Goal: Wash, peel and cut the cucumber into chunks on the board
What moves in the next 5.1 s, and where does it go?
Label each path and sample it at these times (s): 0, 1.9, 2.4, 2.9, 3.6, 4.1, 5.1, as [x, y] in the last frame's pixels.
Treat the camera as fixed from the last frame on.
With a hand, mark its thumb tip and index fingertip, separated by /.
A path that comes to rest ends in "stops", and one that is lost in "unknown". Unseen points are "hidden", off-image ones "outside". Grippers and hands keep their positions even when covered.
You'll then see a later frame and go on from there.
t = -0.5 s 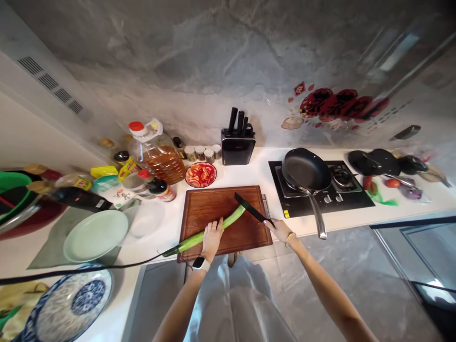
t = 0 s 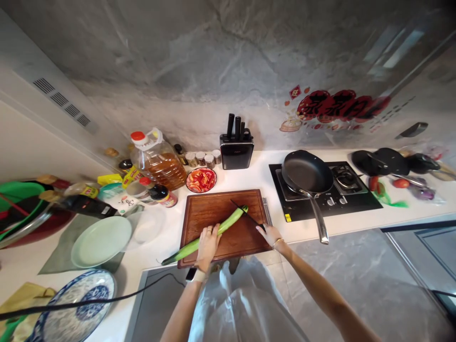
black cleaver: [249, 218] [266, 218] [269, 225] [259, 216] hidden hidden [256, 238]
long peeled cucumber: [208, 237] [210, 214] [216, 217] stops
dark green cucumber ends: [245, 209] [245, 209] hidden hidden outside hidden hidden
left hand: [218, 233]/[218, 224] [222, 207]/[219, 202] unknown
right hand: [258, 226]/[260, 227] [270, 229]/[269, 240] [273, 236]/[271, 247] [266, 228]/[266, 237] outside unknown

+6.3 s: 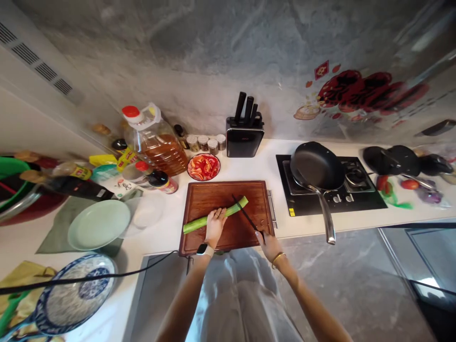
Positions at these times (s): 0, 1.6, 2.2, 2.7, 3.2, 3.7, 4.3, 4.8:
black cleaver: [248, 217] [258, 224] [258, 225] [260, 229] [254, 226] [259, 226] [261, 228] [257, 225]
long peeled cucumber: [216, 216] [209, 210] stops
short cucumber piece: hidden [238, 213] [243, 223] stops
left hand: [226, 217]/[227, 209] [239, 215]/[237, 221] [246, 226]/[240, 224] [242, 222]/[243, 228] stops
right hand: [256, 232]/[257, 237] [266, 232]/[267, 238] [266, 234]/[269, 239] [273, 238]/[275, 243] [268, 235]/[271, 240] [268, 233]/[270, 238] [274, 234]/[278, 243] [267, 232]/[269, 239]

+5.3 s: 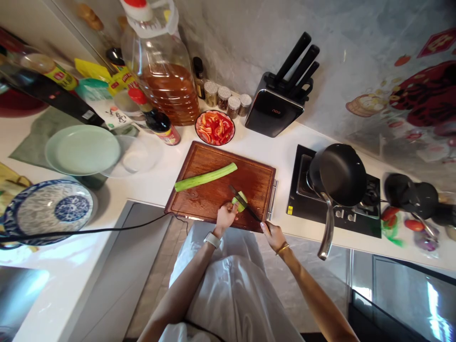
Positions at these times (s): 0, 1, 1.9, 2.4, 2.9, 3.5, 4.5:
right hand: [262, 223]/[261, 231] [258, 220]/[257, 227] [257, 222]/[258, 231] [255, 219]/[255, 226] [260, 225]/[261, 234] [260, 225]/[260, 234] [253, 218]/[251, 223]

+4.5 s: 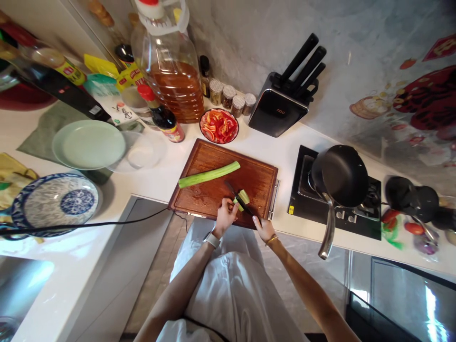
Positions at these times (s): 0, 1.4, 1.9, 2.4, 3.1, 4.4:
black cleaver: [245, 205] [246, 215] [246, 218] [245, 219] [243, 220] [273, 218]
left hand: [239, 203]/[233, 204] [240, 207]/[239, 200] [244, 208]/[244, 200] [241, 203]/[242, 198] [243, 197]/[246, 193] [240, 200]/[247, 200]
right hand: [254, 217]/[252, 221] [250, 225]/[255, 225] [251, 226]/[256, 226] [252, 230]/[257, 230] [258, 238]/[261, 238] [277, 241]/[270, 249]

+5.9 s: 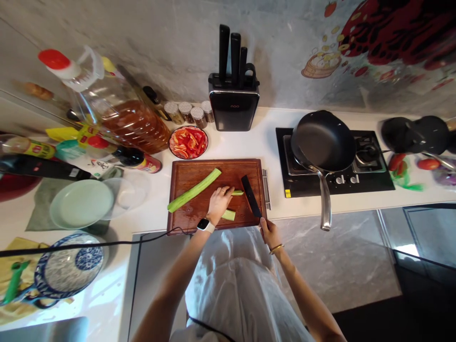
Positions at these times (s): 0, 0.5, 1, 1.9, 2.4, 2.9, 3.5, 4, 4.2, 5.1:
black cleaver: [252, 200] [250, 198] [252, 197] [246, 196] [242, 200] [242, 201] [241, 199] [241, 198] [244, 194] [238, 217]
left hand: [231, 196]/[235, 188] [235, 198]/[240, 187] [233, 198]/[240, 196] [237, 195]/[236, 192] [233, 193]/[233, 194] [234, 193]/[234, 194] [233, 193]/[233, 192] [233, 193]/[233, 194] [233, 191]/[234, 194] [226, 215]/[227, 220]
right hand: [261, 219]/[259, 229] [258, 218]/[253, 225] [260, 216]/[256, 224] [256, 214]/[254, 219] [248, 222]/[249, 226] [247, 223]/[249, 225] [245, 221]/[248, 225] [243, 216]/[246, 221] [250, 214]/[248, 222] [254, 230]/[256, 232]

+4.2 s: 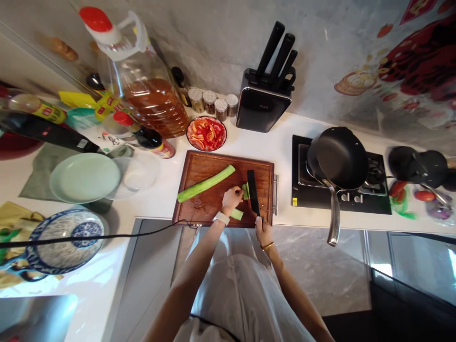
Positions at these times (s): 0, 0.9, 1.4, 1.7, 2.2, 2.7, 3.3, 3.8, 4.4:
black cleaver: [254, 196] [245, 217] [250, 219] [250, 216] [249, 220] [253, 209] [249, 219] stops
left hand: [243, 190]/[244, 193] [234, 214]/[234, 219] [237, 210]/[235, 215] [237, 210]/[234, 210] [236, 213]/[235, 214] [241, 211]/[233, 202] [235, 207]/[234, 208] stops
right hand: [258, 217]/[254, 224] [260, 233]/[260, 234] [261, 236]/[259, 238] [261, 234]/[260, 237] [261, 239]/[259, 242] [266, 234]/[264, 239] [260, 235]/[258, 238] [260, 236]/[259, 240] [260, 232]/[259, 236]

